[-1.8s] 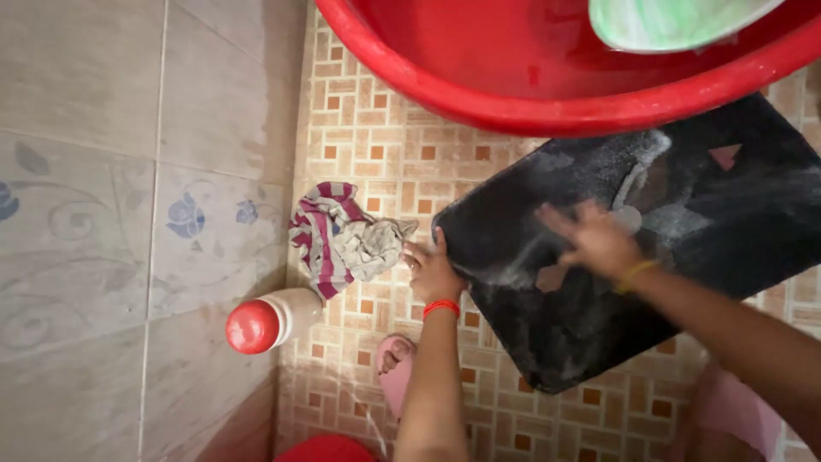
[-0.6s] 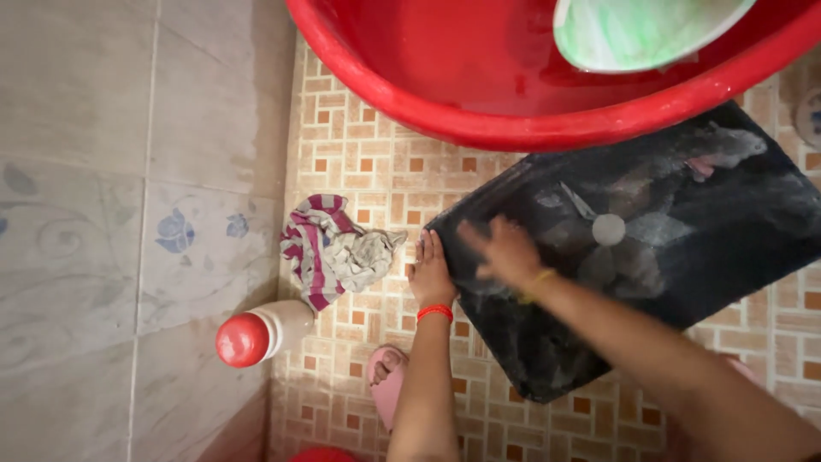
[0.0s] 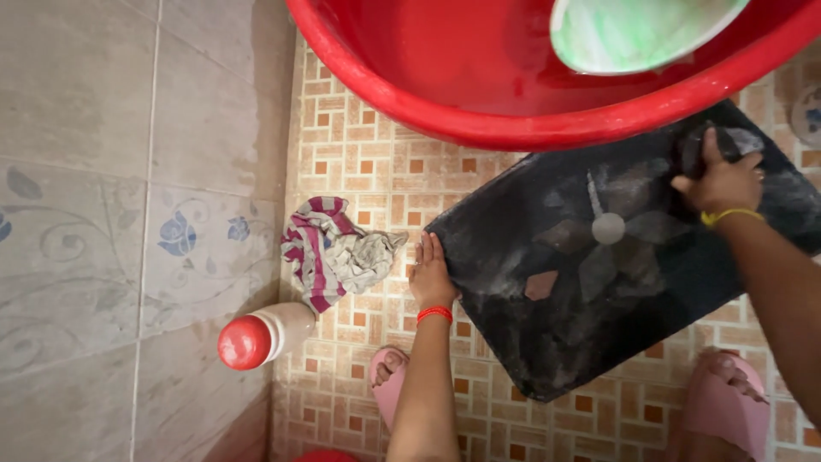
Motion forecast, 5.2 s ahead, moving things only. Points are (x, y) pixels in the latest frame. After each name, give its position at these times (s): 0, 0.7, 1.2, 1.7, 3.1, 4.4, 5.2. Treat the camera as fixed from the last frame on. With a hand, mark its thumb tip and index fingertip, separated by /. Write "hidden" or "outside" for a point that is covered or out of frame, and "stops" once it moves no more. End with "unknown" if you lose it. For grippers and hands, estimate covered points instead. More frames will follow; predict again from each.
dark scrub brush with pink bristles: (703, 154) (686, 159) (684, 165) (636, 247) (655, 225) (621, 176) (630, 254)
left hand: (454, 294)/(430, 232) (456, 294)/(430, 232) (548, 309)/(553, 252) (549, 281)/(551, 248) (531, 307)/(547, 252) (540, 311)/(496, 242) (521, 308)/(525, 244)
right hand: (669, 183)/(711, 126) (653, 190)/(694, 133) (653, 193)/(694, 136) (636, 284)/(606, 229) (643, 257)/(624, 203) (596, 202)/(609, 146) (614, 288)/(607, 231)

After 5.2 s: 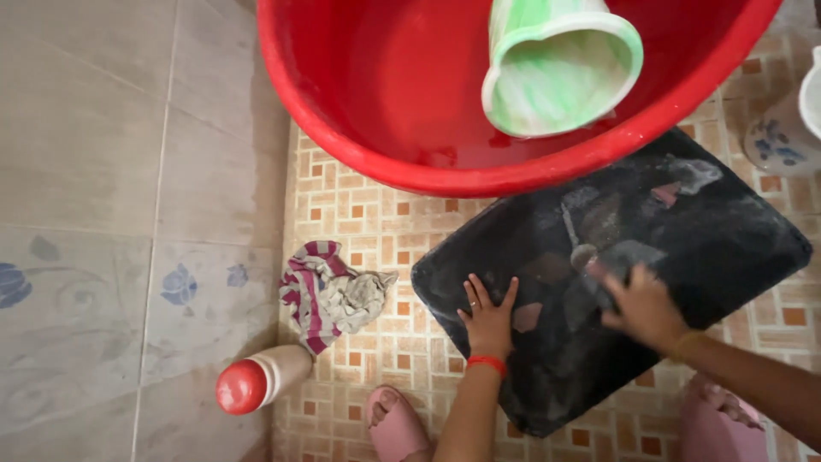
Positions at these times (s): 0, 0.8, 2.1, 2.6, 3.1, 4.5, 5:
dark scrub brush with pink bristles: (616, 285) (704, 257) (681, 290) (734, 268) (712, 260) (685, 256) (637, 300)
left hand: (515, 342)/(513, 278) (535, 341)/(544, 294) (550, 352)/(578, 309) (546, 347)/(576, 308) (541, 352)/(575, 311) (547, 371)/(558, 314) (517, 349)/(526, 304)
right hand: (604, 320)/(592, 263) (686, 285)/(701, 229) (672, 327)/(676, 264) (710, 301)/(734, 243) (699, 290)/(702, 231) (673, 291)/(650, 233) (634, 336)/(601, 285)

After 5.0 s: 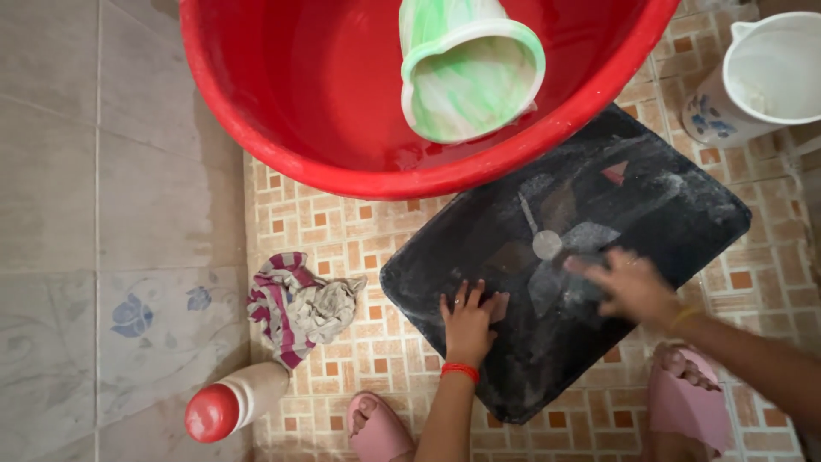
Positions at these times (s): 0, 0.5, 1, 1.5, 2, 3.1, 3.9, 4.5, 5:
dark scrub brush with pink bristles: (600, 277) (553, 331) (618, 213) stops
white jug with blue flowers: (762, 81) (762, 81) (762, 81) (762, 96) (758, 167) (747, 177) stops
left hand: (491, 338)/(496, 293) (475, 350)/(463, 281) (476, 350)/(462, 282) (475, 348)/(461, 280) (472, 339)/(461, 278) (432, 370)/(438, 344) (455, 309)/(457, 295) (557, 252)/(555, 242) (578, 245)/(584, 239)
right hand: (602, 312)/(566, 266) (558, 353)/(521, 308) (674, 166)/(727, 135) (758, 151)/(767, 149) (754, 218)/(758, 216) (666, 368)/(676, 367) (674, 360)/(672, 366) (674, 188)/(673, 203) (665, 205)/(637, 223)

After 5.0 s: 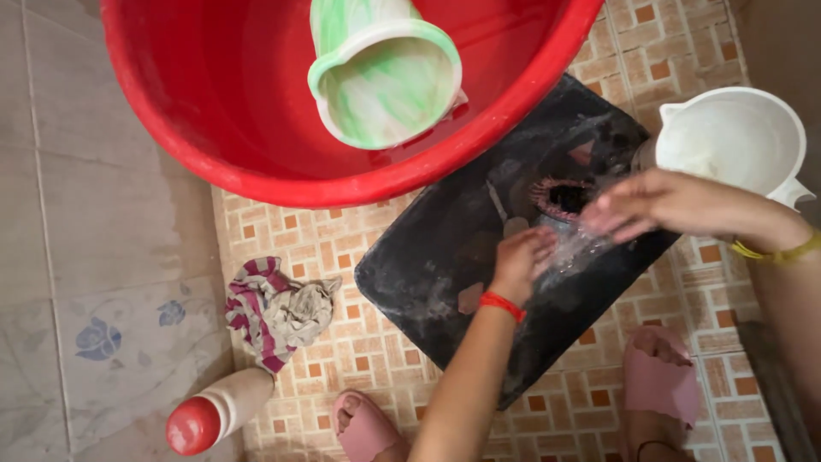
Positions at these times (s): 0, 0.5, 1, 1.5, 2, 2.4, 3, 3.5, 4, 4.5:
dark scrub brush with pink bristles: (568, 199) (568, 199) (569, 203) (558, 215) (519, 294) (518, 213) (465, 301) (432, 314) (423, 332) (397, 302)
left hand: (542, 235)/(549, 229) (497, 252)/(506, 251) (528, 246)/(529, 240) (464, 310)/(426, 258) (448, 355)/(388, 293) (444, 364)/(378, 309) (440, 370)/(366, 320) (433, 365)/(358, 329) (433, 365)/(365, 329) (435, 371)/(370, 318)
right hand: (614, 194)/(591, 212) (659, 149)/(647, 166) (572, 217)/(568, 187) (557, 239)/(561, 181) (511, 318)/(484, 270) (495, 219)/(498, 179) (465, 318)/(432, 286) (447, 334)/(400, 325) (425, 349)/(385, 338) (397, 319)/(367, 291)

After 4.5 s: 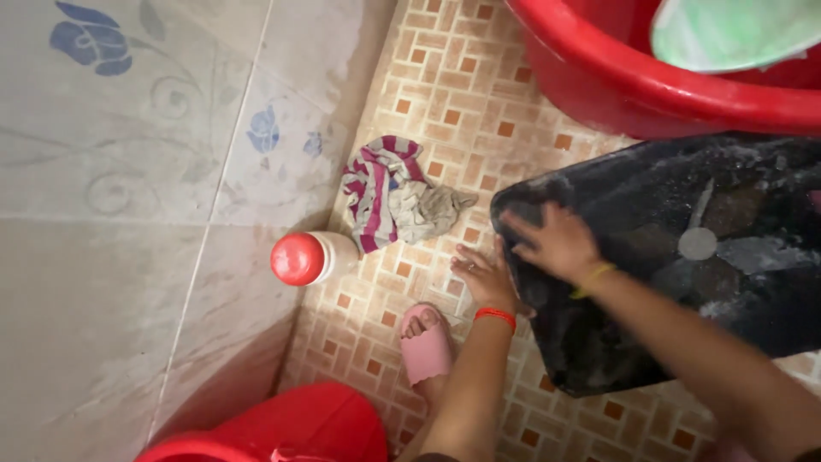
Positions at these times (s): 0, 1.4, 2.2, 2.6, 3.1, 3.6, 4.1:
dark scrub brush with pink bristles: (536, 234) (705, 304) (577, 328) (584, 247) (603, 253) (611, 258) (629, 271)
black mat with flower design: (698, 246) (698, 246) (698, 246) (700, 253) (701, 236) (709, 231) (783, 335)
left hand: (533, 317)/(493, 235) (538, 304)/(530, 231) (530, 306)/(527, 236) (520, 241)/(495, 232) (519, 199)/(511, 188) (515, 211)/(514, 199) (545, 296)/(540, 264)
right hand: (522, 249)/(508, 207) (683, 308)/(729, 268) (583, 359)/(548, 323) (582, 285)/(572, 232) (597, 279)/(586, 237) (627, 306)/(603, 237) (685, 357)/(677, 295)

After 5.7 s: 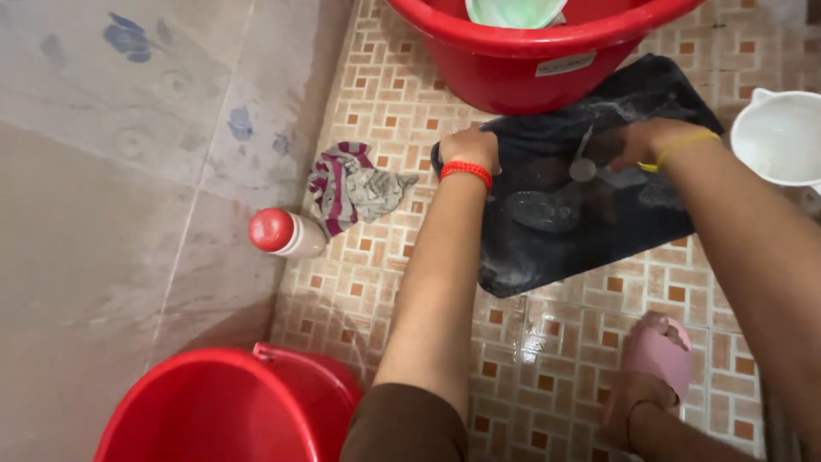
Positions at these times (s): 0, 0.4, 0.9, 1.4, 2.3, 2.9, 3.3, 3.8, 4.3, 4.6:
white jug with blue flowers: (779, 139) (779, 139) (720, 140) (664, 140) (628, 148) (616, 138) (609, 199) (626, 163) (584, 204) (544, 156)
left hand: (495, 171)/(483, 153) (494, 194)/(486, 179) (504, 205)/(495, 191) (508, 209)/(498, 196) (495, 215)/(486, 208) (503, 214)/(493, 205) (500, 212)/(493, 207) (513, 220)/(504, 211) (524, 242)/(511, 238) (495, 175)/(497, 184)
right hand: (607, 175)/(601, 151) (617, 188)/(620, 155) unknown

